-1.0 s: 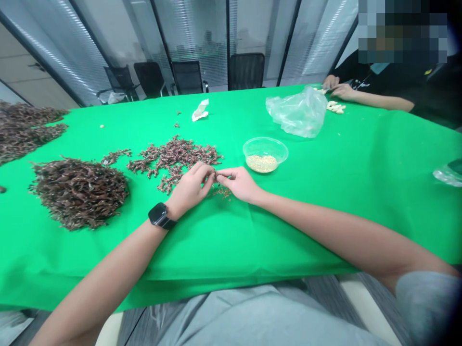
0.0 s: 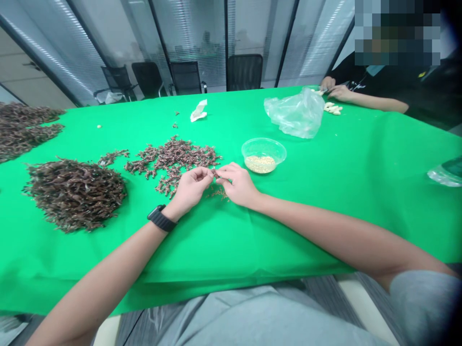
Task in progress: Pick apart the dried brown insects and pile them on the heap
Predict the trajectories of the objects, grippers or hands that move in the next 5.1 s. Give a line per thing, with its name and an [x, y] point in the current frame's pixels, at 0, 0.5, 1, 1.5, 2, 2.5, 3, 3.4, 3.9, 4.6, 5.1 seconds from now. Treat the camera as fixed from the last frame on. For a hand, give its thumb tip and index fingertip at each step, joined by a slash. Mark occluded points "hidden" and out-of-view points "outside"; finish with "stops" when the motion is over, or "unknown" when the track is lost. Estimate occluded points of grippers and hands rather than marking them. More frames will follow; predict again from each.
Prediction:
left hand: [216, 175]/[212, 180] [213, 179]/[215, 179] [215, 175]/[213, 179] [217, 176]/[214, 181] [215, 181]/[215, 181] [213, 174]/[212, 179] [216, 176]/[212, 180] [216, 177]/[212, 180] [207, 174]/[209, 174] [202, 178]/[204, 176] [198, 163]/[191, 184]

